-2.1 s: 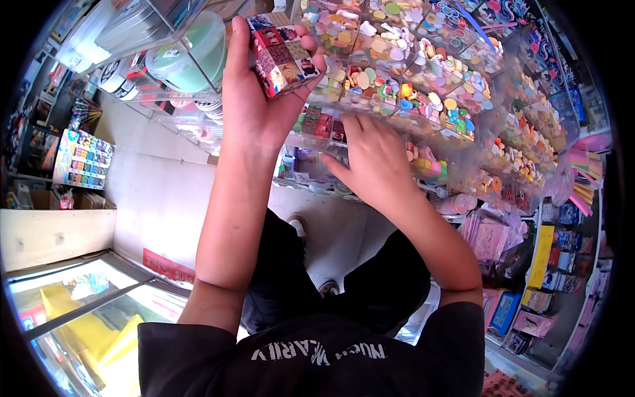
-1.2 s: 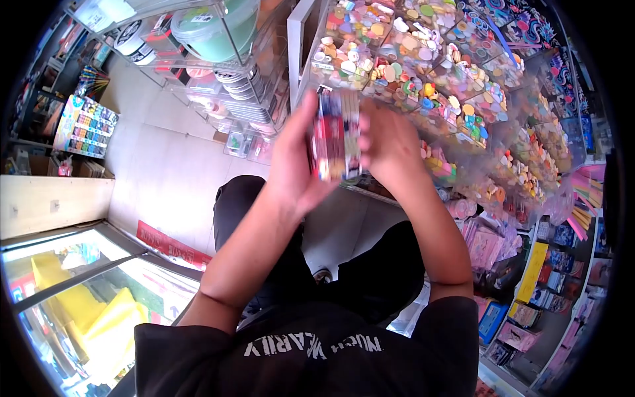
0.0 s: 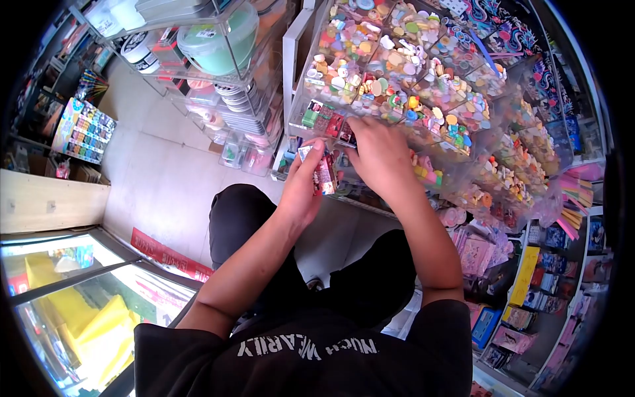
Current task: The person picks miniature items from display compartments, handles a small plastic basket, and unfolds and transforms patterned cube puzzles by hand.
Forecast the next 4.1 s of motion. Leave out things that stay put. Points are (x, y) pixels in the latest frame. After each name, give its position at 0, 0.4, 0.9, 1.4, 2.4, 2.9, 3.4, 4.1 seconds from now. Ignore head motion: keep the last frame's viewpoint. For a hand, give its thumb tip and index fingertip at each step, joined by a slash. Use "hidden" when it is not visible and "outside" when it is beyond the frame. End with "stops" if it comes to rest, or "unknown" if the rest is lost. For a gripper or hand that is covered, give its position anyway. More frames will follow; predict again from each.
right hand: (351, 151)/(354, 126) (352, 150)/(354, 121) (347, 135)/(356, 120) (349, 135)/(356, 127) (353, 150)/(352, 133) (352, 146)/(351, 132) (356, 148)/(358, 132) (344, 147)/(354, 133)

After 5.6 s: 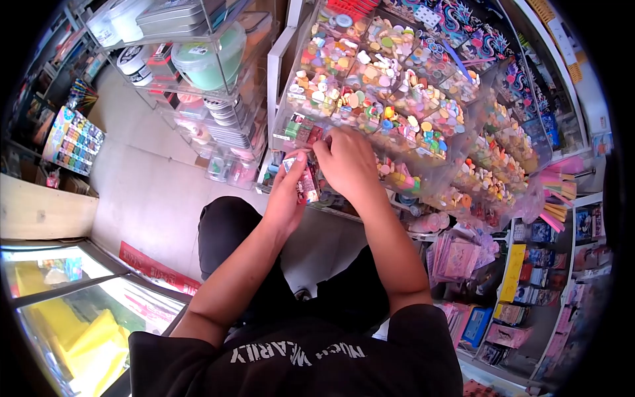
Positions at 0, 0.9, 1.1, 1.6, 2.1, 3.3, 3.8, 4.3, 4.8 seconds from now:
stack of patterned cube puzzles: (305, 181) (308, 184) (305, 191) (314, 201) (306, 188) (291, 178) stops
blue and brown cube puzzle: hidden (355, 136) (361, 162) (329, 190) (311, 176) (293, 163) stops
left hand: (299, 153)/(310, 150) (301, 156)/(309, 154) (299, 161)/(306, 160) (317, 174)/(322, 166) (295, 170)/(313, 154) (277, 154)/(293, 146) (278, 153)/(296, 147) stops
right hand: (321, 142)/(334, 146) (370, 118)/(354, 124) (382, 124)/(358, 135) (340, 157)/(329, 161) (380, 130)/(368, 132) (316, 158)/(331, 150) (314, 163)/(328, 148) (318, 168)/(328, 149) (322, 160)/(329, 145)

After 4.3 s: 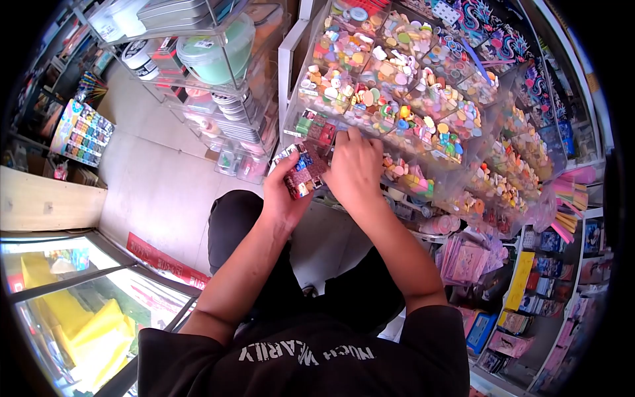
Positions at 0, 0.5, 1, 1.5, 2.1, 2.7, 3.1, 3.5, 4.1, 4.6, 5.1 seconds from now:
right hand: (329, 166)/(341, 147) (334, 159)/(342, 143) (336, 158)/(342, 145) (339, 158)/(343, 144) (338, 159)/(345, 143) (336, 159)/(341, 138) (336, 160)/(341, 141) (333, 155)/(343, 141) (338, 159)/(345, 139) (330, 158)/(343, 145) (336, 155)/(344, 142)

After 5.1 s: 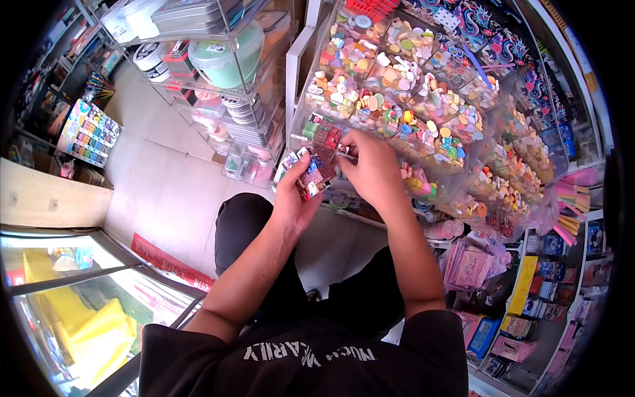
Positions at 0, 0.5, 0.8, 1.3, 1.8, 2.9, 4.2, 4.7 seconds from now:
stack of patterned cube puzzles: (311, 179) (311, 180) (314, 184) (327, 201) (316, 188) (318, 181) stops
blue and brown cube puzzle: (315, 166) (316, 166) (318, 173) (332, 192) (309, 174) (313, 165) stops
black, white and brown cube puzzle: (346, 151) (352, 148) (361, 150) (338, 170) (310, 156) (315, 148) stops
left hand: (303, 154)/(319, 147) (304, 154)/(321, 148) (304, 161)/(317, 154) (324, 179)/(333, 162) (292, 162)/(321, 152) (300, 155)/(319, 146) stops
right hand: (342, 158)/(350, 145) (346, 152)/(349, 141) (344, 153)/(353, 138) (334, 178)/(350, 160) (354, 150)/(359, 141) (349, 165)/(350, 159) (344, 148)/(346, 154) (344, 149)/(347, 153)

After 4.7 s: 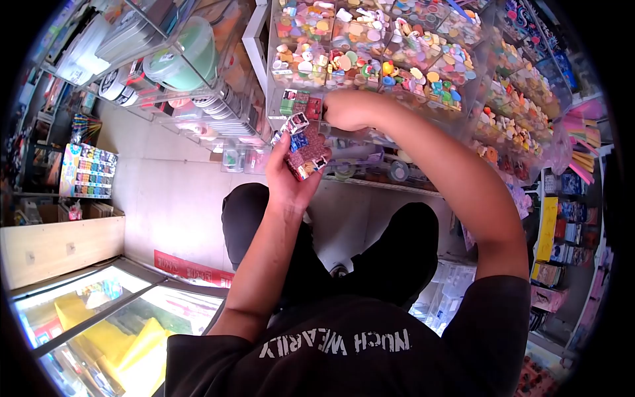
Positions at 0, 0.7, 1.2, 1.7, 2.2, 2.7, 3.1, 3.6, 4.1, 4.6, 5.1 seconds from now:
stack of patterned cube puzzles: (308, 156) (307, 156) (307, 156) (307, 155) (305, 155) (303, 162) (303, 164) (306, 167) (302, 169) (314, 165) (305, 158)
blue and brown cube puzzle: (299, 141) (299, 141) (300, 140) (300, 140) (297, 141) (296, 144) (296, 146) (297, 153) (297, 159) (307, 156) (287, 150)
black, white and brown cube puzzle: (296, 123) (297, 123) (298, 122) (297, 121) (294, 123) (294, 124) (292, 125) (297, 133) (298, 135) (308, 138) (285, 127)
small brown and white cube block: hidden hidden hidden hidden hidden (311, 138) (311, 132) (311, 146) (306, 148) (320, 150) (296, 140)
left hand: (279, 134)/(301, 121) (282, 133)/(302, 120) (281, 133)/(303, 119) (282, 133)/(302, 120) (279, 134)/(302, 118) (279, 136)/(303, 124) (275, 136)/(304, 121) (276, 137)/(311, 122) (282, 143)/(314, 122) (275, 136)/(308, 122) (256, 135)/(297, 120)
right hand: (330, 118)/(335, 121) (331, 114)/(332, 118) (323, 119)/(332, 121) (329, 118)/(334, 116) (331, 111)/(336, 103) (310, 141)/(323, 136) (308, 142)/(313, 117) (315, 163)/(303, 113) (306, 169)/(315, 129) (314, 170)/(333, 133) (355, 116)/(361, 99)

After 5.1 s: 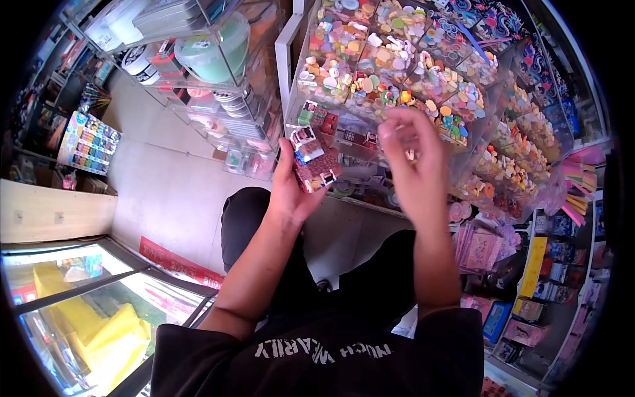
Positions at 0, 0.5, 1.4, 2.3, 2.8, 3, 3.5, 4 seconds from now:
red and brown cube puzzle: (359, 139) hidden hidden hidden hidden hidden (360, 137) (386, 131)
right hand: (374, 137)/(382, 122) (363, 138)/(351, 135) (363, 140)/(361, 140) (359, 138)/(351, 141) (364, 143)/(351, 140) (362, 143)/(351, 139) (372, 136)/(358, 128) (401, 141)/(397, 115)

